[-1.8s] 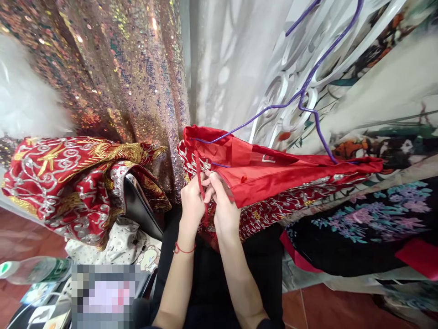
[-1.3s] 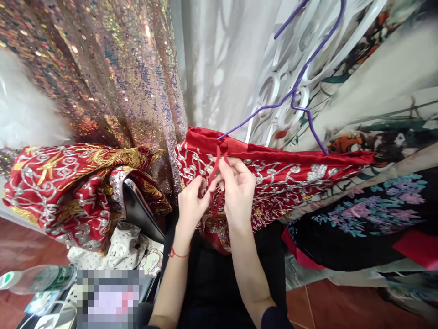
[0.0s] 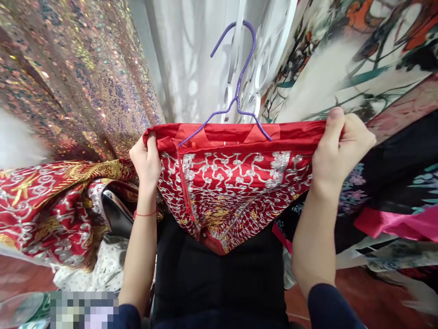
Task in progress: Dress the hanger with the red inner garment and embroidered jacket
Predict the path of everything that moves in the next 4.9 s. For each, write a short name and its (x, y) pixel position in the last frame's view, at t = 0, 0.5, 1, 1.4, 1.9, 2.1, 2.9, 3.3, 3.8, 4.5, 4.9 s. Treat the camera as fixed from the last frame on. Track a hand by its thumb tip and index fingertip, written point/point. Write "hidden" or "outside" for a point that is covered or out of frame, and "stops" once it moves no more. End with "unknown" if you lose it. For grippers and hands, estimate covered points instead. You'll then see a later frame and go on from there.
red embroidered skirt with waist ties: (229, 183) (226, 185) (234, 180) (237, 177) (239, 176) (239, 176) (235, 178) stops
left hand: (150, 131)/(152, 151) (166, 148)/(161, 146) (194, 198)/(201, 196) (190, 205)/(197, 205) (174, 208)/(176, 206) (185, 206)/(188, 207) (190, 210)/(197, 205) (186, 206)/(195, 207) (182, 205)/(191, 205) (195, 208)/(200, 204) (196, 206)/(198, 206)
right hand: (343, 110)/(336, 145) (295, 145)/(284, 149) (191, 196)/(189, 194) (212, 203)/(207, 201) unknown

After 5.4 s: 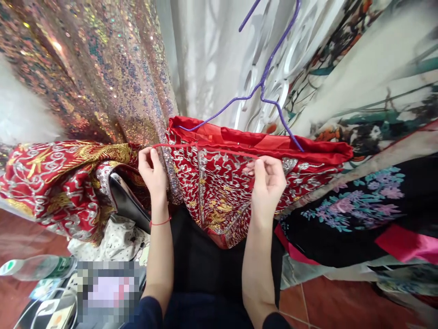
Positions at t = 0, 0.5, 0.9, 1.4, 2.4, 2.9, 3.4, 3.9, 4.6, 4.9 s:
red embroidered skirt with waist ties: (238, 178) (242, 179) (232, 188) (231, 187) (230, 187) (232, 184) (231, 182) (229, 178) stops
left hand: (154, 150)/(157, 152) (194, 159)/(195, 161) (176, 153)/(179, 156) (175, 161)/(185, 163) (198, 160)/(196, 159) (180, 135)/(181, 138) (169, 134)/(170, 132) (183, 134)/(186, 128) (183, 136)/(183, 136) (171, 127)/(172, 125)
right hand: (254, 162)/(252, 163) (194, 162)/(197, 158) (207, 146)/(206, 154) (210, 146)/(205, 157) (193, 154)/(189, 153) (216, 138)/(213, 141) (237, 143)/(231, 142) (296, 141)/(303, 134) (300, 141)/(297, 134) (315, 143)/(310, 141)

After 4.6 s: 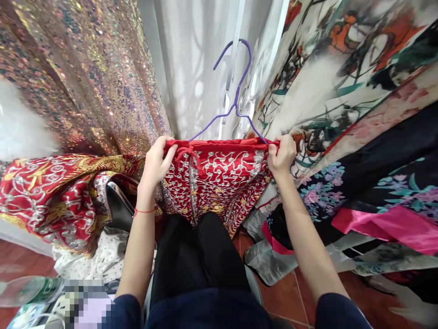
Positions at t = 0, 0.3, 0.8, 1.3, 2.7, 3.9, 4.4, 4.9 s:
red embroidered skirt with waist ties: (218, 180) (219, 181) (214, 183) (215, 187) (228, 184) stops
red and gold embroidered jacket: (65, 199) (65, 199) (65, 199) (65, 199) (169, 199) (151, 170) (152, 166) (159, 169)
left hand: (174, 146)/(174, 146) (164, 139)/(164, 138) (166, 144)/(168, 145) (164, 159)/(163, 150) (160, 168)/(151, 149) (158, 118)/(150, 117) (146, 96)/(147, 107) (155, 101)/(153, 116)
right hand: (271, 147)/(270, 141) (281, 148)/(279, 146) (261, 145)/(262, 157) (265, 150)/(268, 165) (166, 156)/(160, 157) (164, 109)/(162, 109) (152, 107)/(151, 93) (168, 107)/(168, 109)

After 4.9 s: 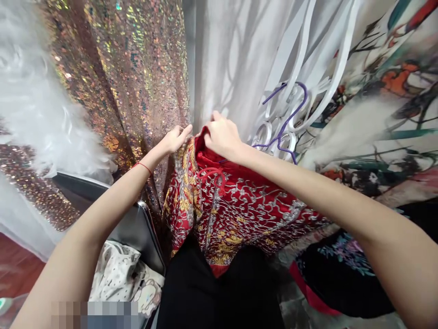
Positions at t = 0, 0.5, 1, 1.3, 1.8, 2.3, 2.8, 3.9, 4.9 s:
red and gold embroidered jacket: (183, 187) (192, 188) (193, 190) (200, 195) (222, 218) (226, 215) (219, 216) (206, 189) (190, 177)
left hand: (194, 124)/(188, 136) (204, 151)/(191, 158) (209, 139)/(198, 146) (231, 147)/(225, 157) (271, 146)/(258, 164) (270, 148)/(264, 154) (262, 146)/(255, 158) (201, 208)/(193, 202) (185, 150)/(187, 147)
right hand: (208, 131)/(204, 131) (228, 130)/(230, 128) (224, 142)/(219, 143) (249, 142)/(235, 141) (297, 186)/(294, 185) (294, 187)/(298, 190) (291, 192)/(287, 191) (309, 177)/(304, 187) unknown

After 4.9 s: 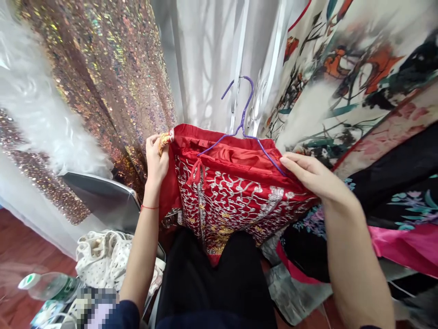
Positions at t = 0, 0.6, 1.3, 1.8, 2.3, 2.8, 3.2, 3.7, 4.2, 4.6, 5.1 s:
red and gold embroidered jacket: (174, 169) (192, 168) (215, 174) (218, 175) (221, 179) (240, 186) (234, 185) (234, 187) (224, 184) (223, 182) (219, 184)
left hand: (165, 145)/(168, 143) (186, 162)/(181, 170) (281, 186)/(279, 180) (267, 189)/(270, 174) (253, 197)/(258, 200) (240, 181)/(239, 192) (232, 196)/(231, 203) (224, 211)/(225, 214) (219, 213)/(214, 219) (209, 214)/(200, 215) (192, 238)/(193, 239)

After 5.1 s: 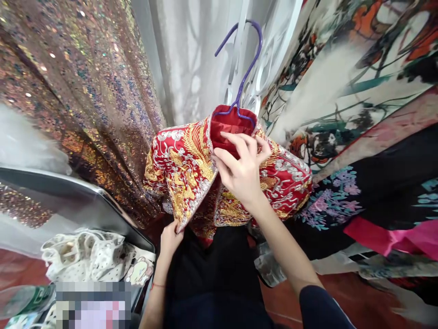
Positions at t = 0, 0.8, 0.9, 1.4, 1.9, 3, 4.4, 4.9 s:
red and gold embroidered jacket: (209, 174) (220, 174) (220, 172) (224, 172) hidden (229, 163) stops
left hand: (181, 229)/(182, 231) (222, 212)/(223, 213) (218, 211)/(218, 213) (221, 211)/(216, 211) unknown
right hand: (217, 156)/(210, 154) (239, 151)/(240, 140) (238, 169)/(242, 157) (253, 148)/(249, 139) (209, 225)/(212, 225) (217, 224)/(217, 224) stops

